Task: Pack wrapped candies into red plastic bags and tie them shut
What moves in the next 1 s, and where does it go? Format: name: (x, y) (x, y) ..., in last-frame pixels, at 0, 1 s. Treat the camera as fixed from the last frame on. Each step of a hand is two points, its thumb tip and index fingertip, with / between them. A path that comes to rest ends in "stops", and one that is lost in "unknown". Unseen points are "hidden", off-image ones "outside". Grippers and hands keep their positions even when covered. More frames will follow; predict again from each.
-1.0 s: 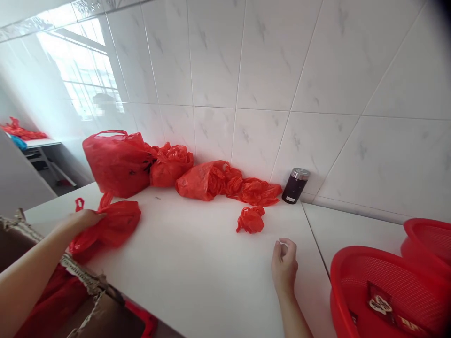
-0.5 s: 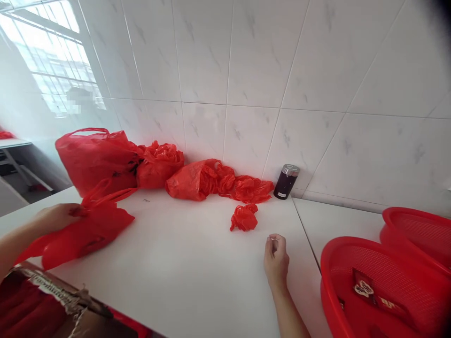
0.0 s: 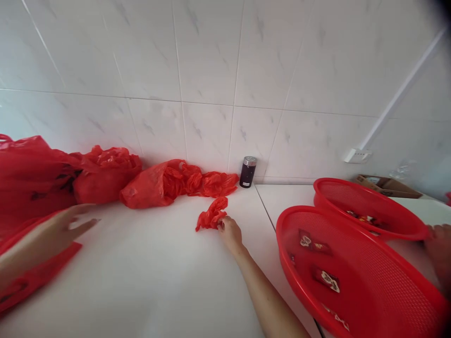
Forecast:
red plastic bag: (212, 215) (219, 251)
left hand: (106, 214)/(105, 207) (198, 245)/(200, 225)
right hand: (220, 227)/(216, 225) (261, 233)/(251, 226)

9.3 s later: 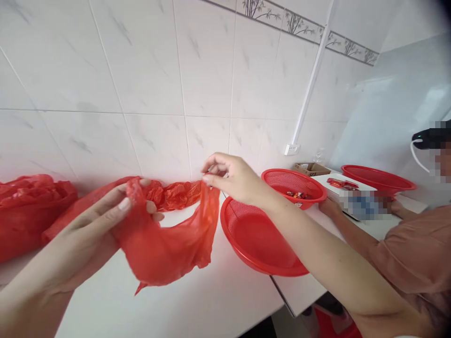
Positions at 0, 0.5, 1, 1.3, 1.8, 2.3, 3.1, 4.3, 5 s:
red plastic bag: (168, 246) (164, 277) (163, 264) (168, 278) (158, 280) (163, 278) (164, 264) hidden (9, 321)
right hand: (205, 178)/(202, 175) (169, 221)/(168, 210) (174, 213)/(166, 205) (167, 229)/(163, 231) (196, 238)/(198, 250) (178, 244)/(178, 248) (205, 233)/(202, 239) (201, 237)/(202, 237) (202, 236)/(202, 235)

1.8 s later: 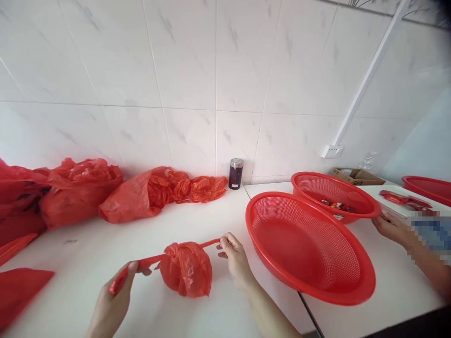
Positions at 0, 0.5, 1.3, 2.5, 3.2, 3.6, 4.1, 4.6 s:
red plastic bag: (186, 269) (188, 266) (189, 253) hidden (76, 272) stops
red plastic bag: (198, 189) (198, 189) (198, 189) (198, 189) (202, 187) (203, 212) (216, 240) (231, 266)
left hand: (140, 260)/(146, 268) (172, 238)/(176, 243) (161, 246)/(162, 252) unknown
right hand: (222, 234)/(222, 246) (203, 236)/(201, 240) (228, 230)/(224, 235) (224, 233)/(225, 233) (225, 232)/(225, 231) (225, 227)/(226, 222) (255, 225)/(252, 229) (238, 248)/(233, 254)

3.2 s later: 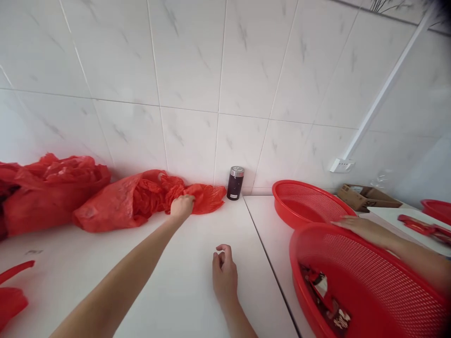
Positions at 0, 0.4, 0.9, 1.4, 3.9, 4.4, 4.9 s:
red plastic bag: (195, 197) (189, 235) (200, 281) outside hidden hidden (214, 320)
bunch of wrapped candies: (326, 299) (326, 299) (326, 299) (326, 299) (326, 299) (295, 258) (319, 238)
left hand: (197, 197)/(195, 193) (171, 222)/(179, 223) (158, 292)/(159, 292) (213, 298)/(220, 300) unknown
right hand: (217, 255)/(216, 253) (216, 251)/(218, 243) (253, 256)/(249, 260) (227, 302)/(219, 309) (292, 274)/(284, 245) (300, 277)/(291, 252) (303, 262)/(292, 224)

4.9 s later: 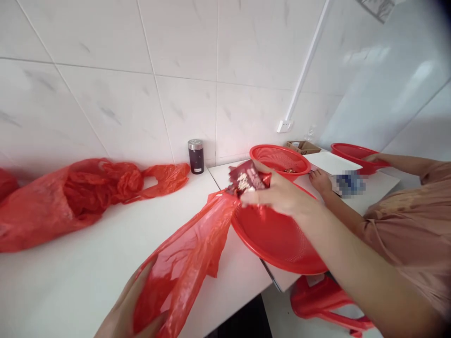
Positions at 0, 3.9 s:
red plastic bag: (185, 268) (141, 326)
right hand: (239, 199)/(232, 176) (147, 240)/(133, 239)

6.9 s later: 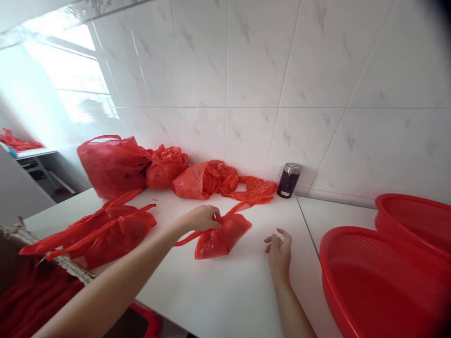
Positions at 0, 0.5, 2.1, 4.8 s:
red plastic bag: (221, 237) (133, 247) (159, 226) hidden
red plastic bag: (256, 191) (256, 191) (228, 241) hidden
left hand: (221, 226)/(218, 224) (162, 228)/(159, 230) (223, 246)/(225, 243) unknown
right hand: (275, 235)/(276, 231) (269, 235)/(271, 232) (250, 249)/(251, 236) outside/(368, 285)

